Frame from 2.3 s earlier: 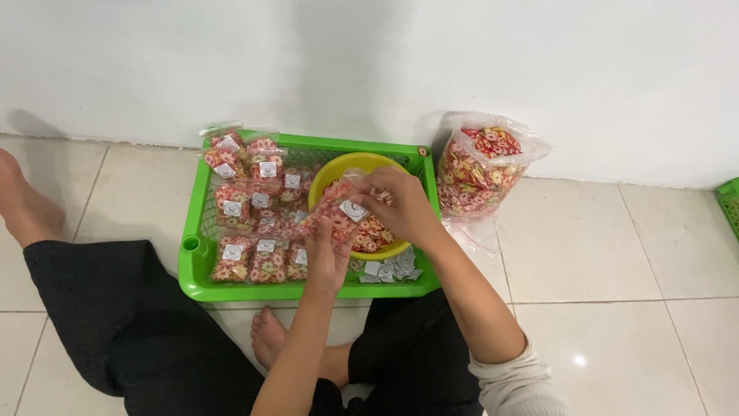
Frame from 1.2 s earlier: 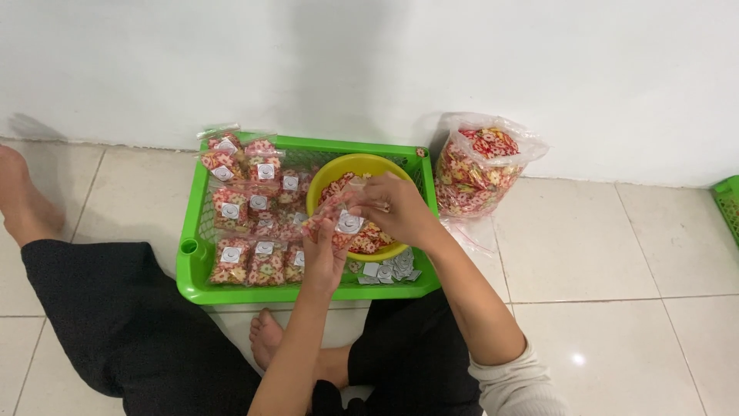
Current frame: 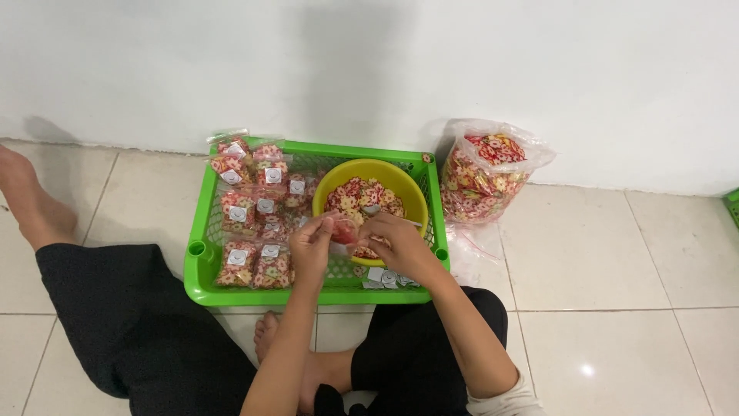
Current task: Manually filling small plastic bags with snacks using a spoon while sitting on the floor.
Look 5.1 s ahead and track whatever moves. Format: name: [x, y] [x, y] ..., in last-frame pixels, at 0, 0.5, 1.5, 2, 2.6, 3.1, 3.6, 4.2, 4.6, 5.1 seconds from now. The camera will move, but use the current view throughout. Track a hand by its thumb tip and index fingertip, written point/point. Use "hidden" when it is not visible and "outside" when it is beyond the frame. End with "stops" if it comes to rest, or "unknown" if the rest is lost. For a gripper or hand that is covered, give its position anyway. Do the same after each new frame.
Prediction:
small labeled bag of snacks: [341, 233] [338, 246] [312, 258] stops
metal spoon: [390, 216] [390, 216] [404, 202] [385, 230] [341, 249] [379, 234] [383, 226] [386, 228] [380, 237] [373, 235]
left hand: [329, 217]/[337, 214] [361, 254]/[338, 230] [329, 256]/[316, 249] [329, 258]/[314, 250] [330, 262]/[312, 248] [323, 258]/[313, 247] [326, 258]/[316, 250] stops
right hand: [368, 237]/[364, 229] [344, 257]/[344, 249] [419, 209]/[413, 208] [420, 227]/[405, 229] [362, 246]/[357, 246] [403, 228]/[395, 229] [403, 228]/[395, 229] [408, 229]/[399, 230] [412, 229]/[398, 233] [397, 233]/[388, 235]

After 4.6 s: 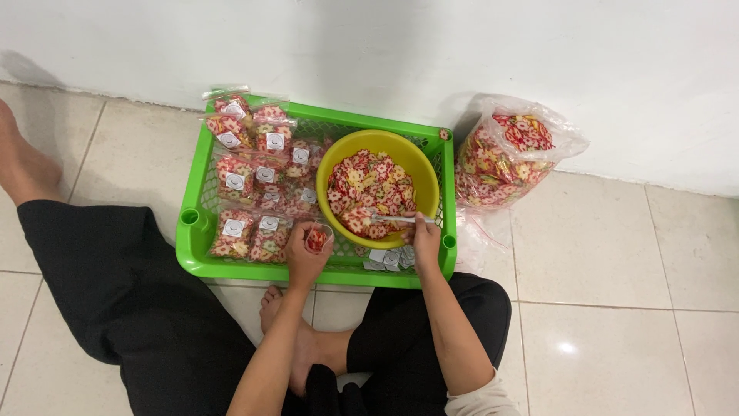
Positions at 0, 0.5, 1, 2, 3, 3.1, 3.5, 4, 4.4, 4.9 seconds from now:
small labeled bag of snacks: [315, 238] [315, 239] [316, 239] [315, 239] [344, 241] [350, 230] [356, 234] [347, 257] [349, 266] [357, 277]
metal spoon: [387, 218] [379, 217] [373, 219] [350, 230] [392, 202] stops
left hand: [331, 237]/[317, 227] [331, 237]/[316, 227] [331, 237]/[317, 228] [333, 239]/[317, 227] [350, 242]/[346, 206] [359, 250]/[347, 202] [375, 264]/[364, 231] [370, 282]/[353, 252] [380, 292]/[360, 236] [384, 302]/[369, 239]
right hand: [420, 212]/[404, 214] [405, 214]/[394, 216] [408, 213]/[393, 216] [375, 236]/[369, 233] [361, 253]/[356, 233] [366, 251]/[363, 228] [363, 263]/[376, 231] [366, 270]/[368, 236] [363, 272]/[360, 244] [352, 294]/[353, 256]

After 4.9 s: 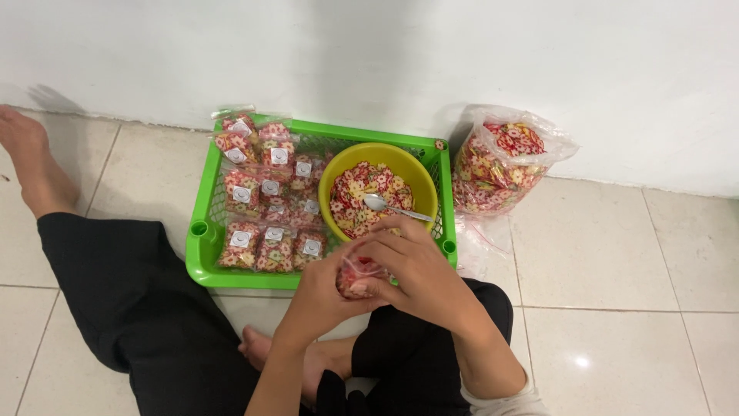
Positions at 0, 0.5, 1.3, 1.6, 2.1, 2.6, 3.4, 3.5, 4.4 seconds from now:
small labeled bag of snacks: [360, 276] [358, 274] [342, 255] [342, 252] [348, 252] [350, 257] stops
left hand: [386, 300]/[371, 242] [366, 271]/[370, 246] [333, 236]/[338, 229] [333, 234]/[341, 228] [335, 229]/[338, 224] [342, 249]/[336, 233] [356, 259]/[345, 253] [350, 255]/[345, 250] [348, 244]/[342, 243]
right hand: [355, 290]/[356, 255] [387, 265]/[375, 249] [356, 263]/[347, 245] [354, 259]/[349, 242] [369, 240]/[376, 237] [363, 247]/[363, 246] stops

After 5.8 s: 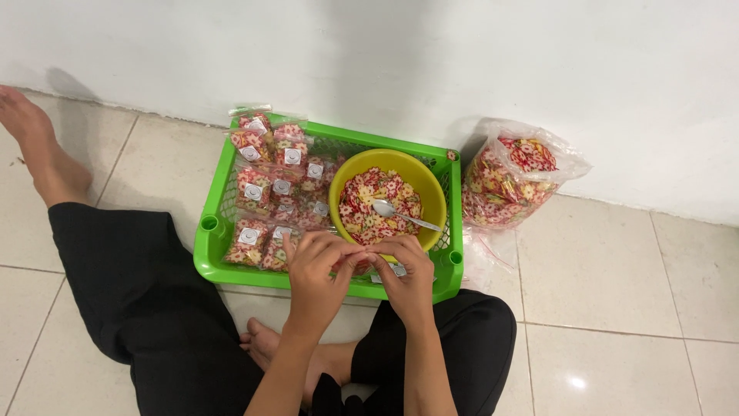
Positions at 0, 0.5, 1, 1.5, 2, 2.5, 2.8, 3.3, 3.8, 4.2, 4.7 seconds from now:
small labeled bag of snacks: [364, 262] [364, 266] [365, 271] [369, 268] [368, 265] [367, 263] [363, 263] [360, 263] [366, 272] [394, 289] [344, 248]
left hand: [364, 255]/[358, 253] [362, 255]/[357, 257] [365, 256]/[356, 257] [367, 260]/[363, 260] [360, 257]/[356, 258] [362, 258]/[354, 258] [360, 256]/[353, 257] [350, 256]/[346, 255] [343, 252]/[333, 253] [355, 303]/[352, 272] [357, 268]/[338, 257]
right hand: [367, 255]/[372, 246] [366, 258]/[371, 253] [369, 260]/[374, 258] [372, 256]/[379, 255] [376, 256]/[383, 252] [377, 255]/[385, 253] [367, 259]/[374, 254] [364, 266]/[370, 257] [371, 272]/[384, 267] [425, 261]/[412, 273] [399, 232]/[371, 232]

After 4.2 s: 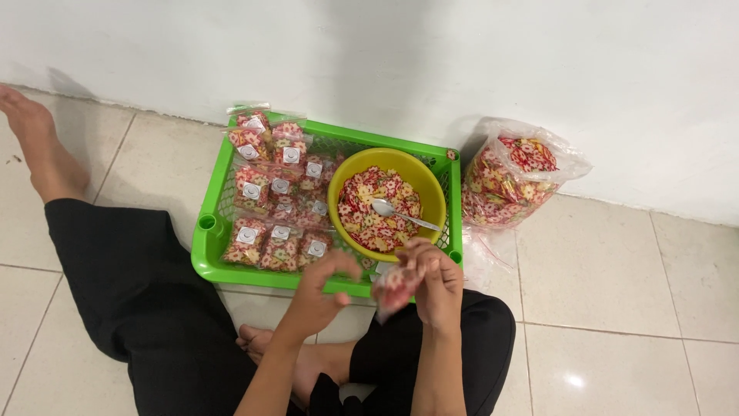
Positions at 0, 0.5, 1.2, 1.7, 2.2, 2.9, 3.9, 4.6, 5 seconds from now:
small labeled bag of snacks: [395, 289] [345, 247] [280, 205] stops
left hand: [356, 302]/[352, 271] [357, 267]/[338, 256] [281, 211]/[263, 211] [242, 151]/[231, 137] [252, 179]/[240, 163] [264, 158]/[261, 131] [348, 192]/[332, 160] [367, 240]/[360, 218] [369, 245]/[357, 212]
right hand: [426, 261]/[413, 273] [400, 232]/[371, 231] [427, 219]/[423, 218] [428, 217]/[424, 217] [427, 223]/[427, 223] [424, 227]/[425, 226] [437, 226]/[438, 223] [462, 251]/[477, 246] [499, 249]/[499, 246]

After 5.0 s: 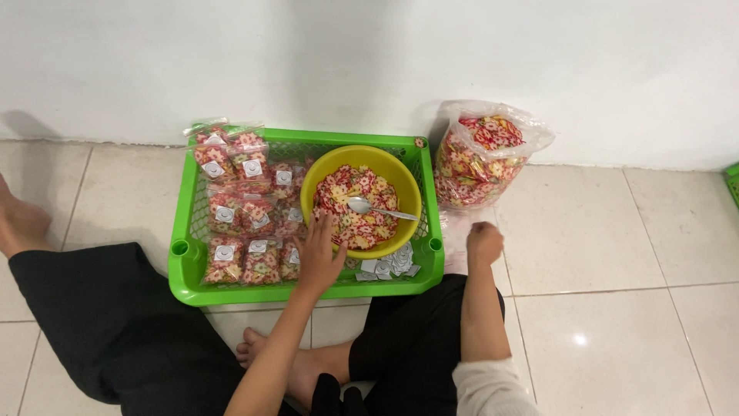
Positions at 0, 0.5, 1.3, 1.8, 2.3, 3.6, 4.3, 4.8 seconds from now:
metal spoon: [378, 210] [378, 210] [378, 210] [378, 210] [378, 210] [378, 210] [370, 208] [361, 227]
empty clear zip bag: [471, 231] [352, 239] [353, 243] [342, 240] [342, 239] [326, 271] [303, 263] [304, 262]
left hand: [345, 242]/[328, 212] [344, 246]/[342, 258] [355, 258]/[343, 245] [336, 263]/[333, 251] [335, 264]/[334, 244] [343, 282]/[330, 259] [325, 260]/[301, 243] [321, 260]/[300, 243]
right hand: [474, 226]/[474, 224] [362, 264]/[357, 253] [349, 264]/[349, 259] [355, 257]/[361, 245] [346, 261]/[352, 256] [326, 291]/[326, 282] [375, 210]/[377, 205] [379, 213]/[372, 225]

